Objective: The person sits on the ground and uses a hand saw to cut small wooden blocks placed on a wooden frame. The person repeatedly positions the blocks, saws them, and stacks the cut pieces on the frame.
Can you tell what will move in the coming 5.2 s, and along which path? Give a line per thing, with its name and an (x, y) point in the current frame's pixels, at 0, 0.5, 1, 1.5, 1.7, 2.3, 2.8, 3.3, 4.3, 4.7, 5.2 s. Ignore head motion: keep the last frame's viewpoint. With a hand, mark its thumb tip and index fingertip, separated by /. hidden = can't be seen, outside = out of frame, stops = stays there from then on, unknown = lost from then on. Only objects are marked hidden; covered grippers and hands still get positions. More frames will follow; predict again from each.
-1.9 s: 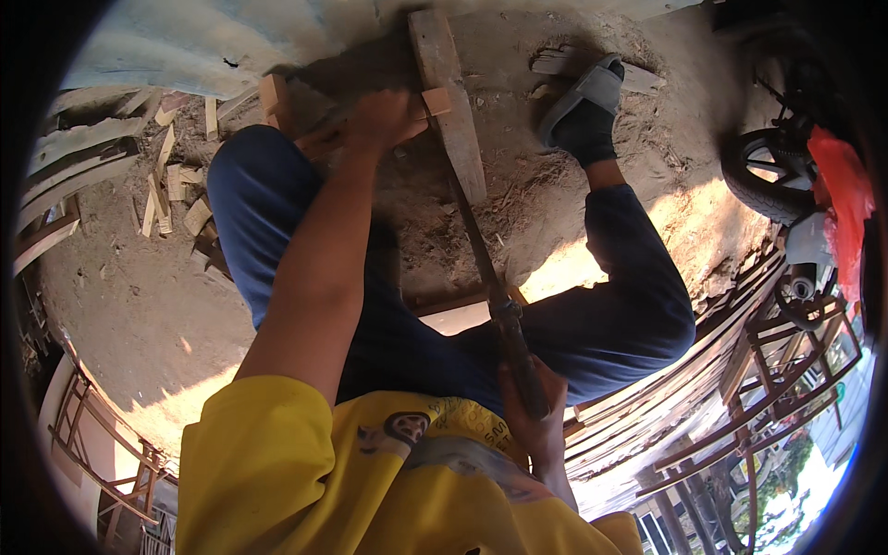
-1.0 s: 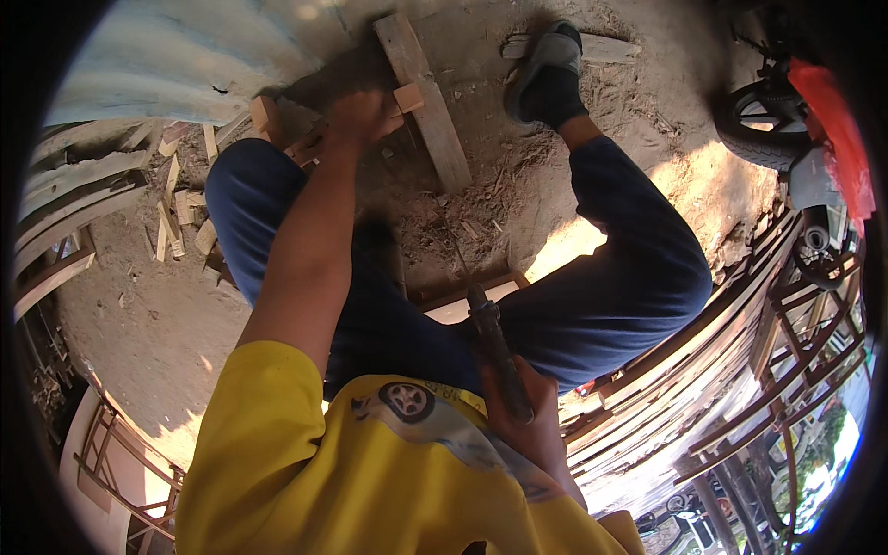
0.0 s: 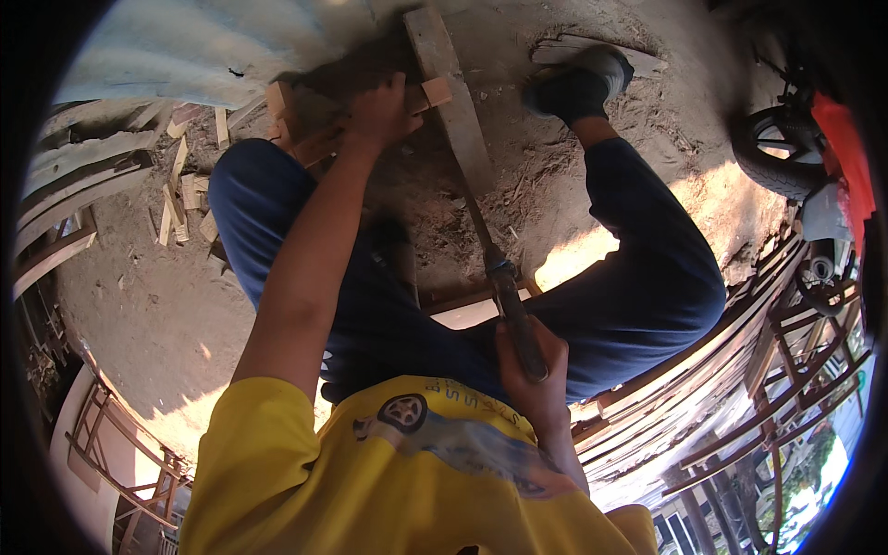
hand saw with dark handle: (493, 255) (488, 259) (512, 301) (498, 268) (510, 300) (480, 265) (511, 306) (485, 254) (491, 250) (489, 256) (511, 298)
left hand: (417, 114)/(399, 87) (416, 118)/(395, 99) (417, 117)/(397, 100) (416, 117)/(395, 98) (416, 114)/(394, 99) (418, 118)/(396, 100) (418, 117)/(398, 99) (419, 115)/(396, 98) (398, 77)/(386, 88) (405, 80)/(390, 93) (409, 79)/(396, 91)
right hand: (502, 331)/(508, 342) (502, 353)/(502, 349) (520, 375)/(521, 369) (511, 357)/(511, 352) (517, 375)/(517, 369) (495, 357)/(497, 358) (514, 388)/(515, 380) (499, 340)/(501, 346) (500, 329)/(503, 333) (503, 348)/(501, 344) (511, 360)/(513, 371)

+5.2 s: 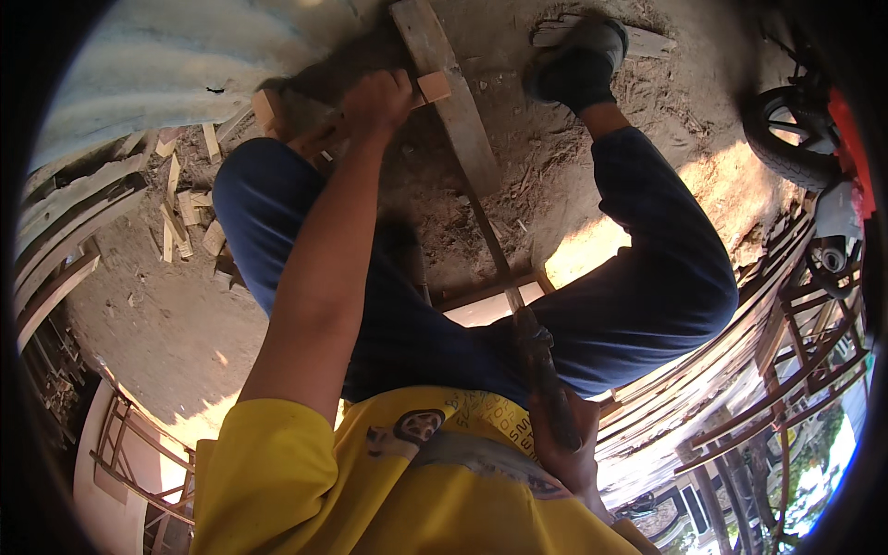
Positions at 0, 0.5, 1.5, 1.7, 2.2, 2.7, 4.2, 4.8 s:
hand saw with dark handle: (522, 314) (493, 264) (482, 258) (506, 299) (511, 298) (538, 307) (543, 304) (522, 312)
left hand: (400, 76)/(388, 88) (394, 82)/(384, 85) (389, 85)/(376, 78) (389, 83)/(377, 80) (399, 71)/(386, 75) (387, 68)/(380, 69) (394, 74)/(387, 83) (392, 70)/(382, 79)
right hand: (523, 377)/(525, 385) (512, 363)/(511, 359) (496, 368)/(500, 364) (512, 379)/(516, 382) (530, 380)/(525, 382) (559, 398)/(561, 390) (558, 398)/(563, 391) (531, 388)/(533, 385)

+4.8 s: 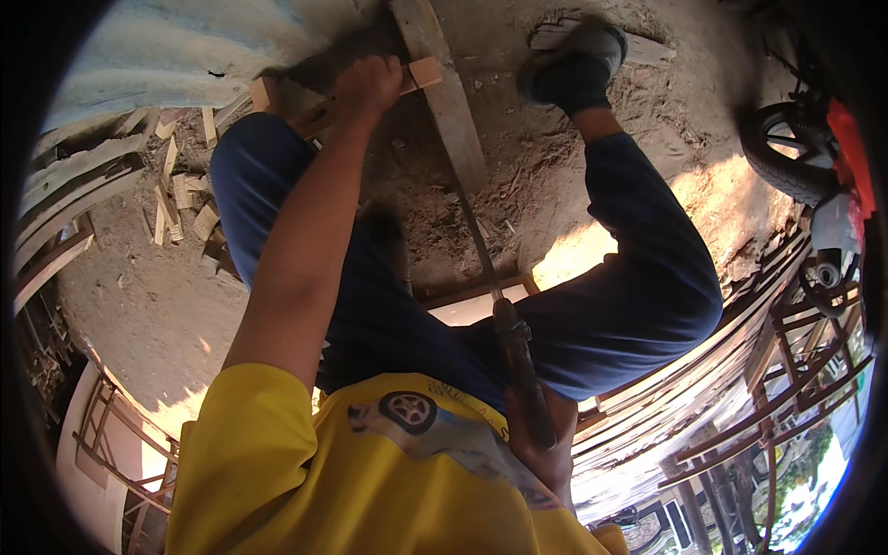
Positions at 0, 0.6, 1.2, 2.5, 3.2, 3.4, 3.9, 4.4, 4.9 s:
hand saw with dark handle: (502, 307) (490, 314) (489, 318) (486, 307) (498, 308) (499, 287) (514, 313) (514, 298) (518, 301)
left hand: (392, 62)/(381, 71) (394, 64)/(389, 90) (405, 104)/(387, 86) (403, 102)/(389, 88) (397, 100)/(382, 77) (399, 99)/(381, 74) (403, 85)/(383, 71) (406, 94)/(389, 74) (408, 94)/(389, 76)
right hand: (508, 386)/(510, 384) (495, 409)/(503, 412) (491, 402)/(495, 401) (491, 381)/(494, 390) (500, 375)/(502, 379) (508, 361)/(509, 366) (515, 414)/(524, 421) (524, 401)/(532, 405) (522, 402)/(530, 403)

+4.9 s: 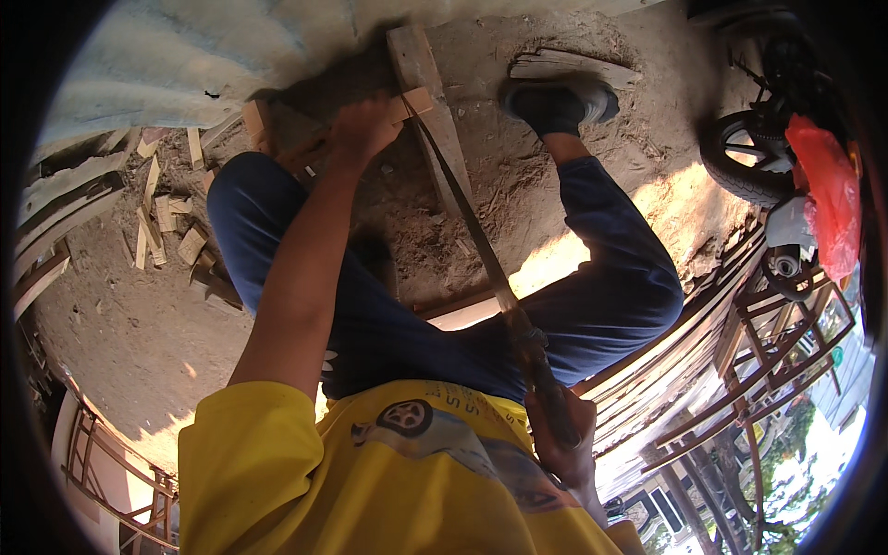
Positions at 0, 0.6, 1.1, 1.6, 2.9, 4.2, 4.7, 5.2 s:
hand saw with dark handle: (513, 314) (491, 292) (490, 280) (479, 257) (473, 276) (503, 322) (467, 271) (501, 323)
notched wooden strip: (347, 133) (345, 133) (353, 133) (345, 137) (323, 133) (334, 128) stops
right hand: (524, 397)/(530, 398) (508, 392)/(519, 387) (495, 359)/(498, 346) (495, 338)/(495, 342) (487, 336)/(488, 337) (504, 377)/(505, 379) (486, 347)/(493, 360) (506, 373)/(508, 380)

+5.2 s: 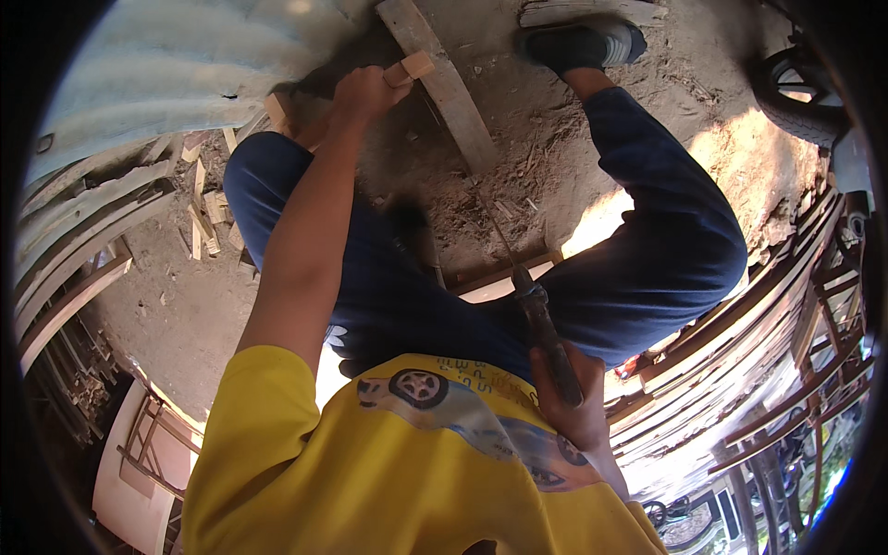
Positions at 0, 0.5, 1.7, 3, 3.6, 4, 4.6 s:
hand saw with dark handle: (520, 277) (474, 210) (479, 215) (481, 234) (482, 228) (478, 232) (487, 221)
notched wooden strip: (350, 105) (332, 98) (354, 115) (332, 133) stops
right hand: (527, 338)/(531, 348) (499, 305)/(496, 288) (497, 292)/(506, 306) (492, 298)/(506, 301) (491, 280)/(500, 281) stops

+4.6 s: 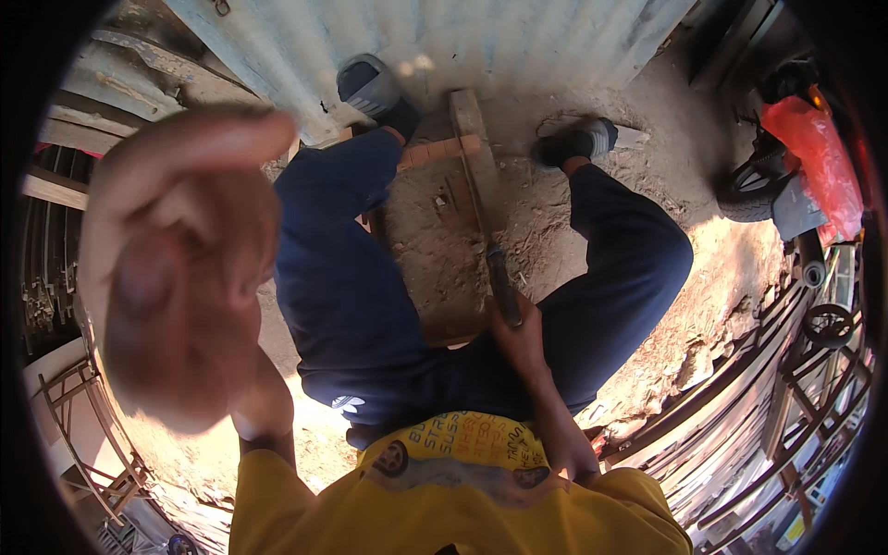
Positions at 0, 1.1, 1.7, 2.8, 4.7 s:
hand saw with dark handle: (494, 250) (482, 248) (488, 251) (490, 231) (543, 265)
notched wooden strip: (416, 155) (416, 155) (403, 157) (404, 163) (419, 89)
left hand: (243, 177)/(309, 90) (382, 140)/(383, 122) (369, 180)/(369, 155) (432, 166)/(428, 148) (472, 84)/(460, 71)
right hand: (485, 302)/(492, 307) (482, 301)/(488, 306) (486, 302)/(490, 307) (507, 287)/(510, 295) (541, 338)/(551, 349)

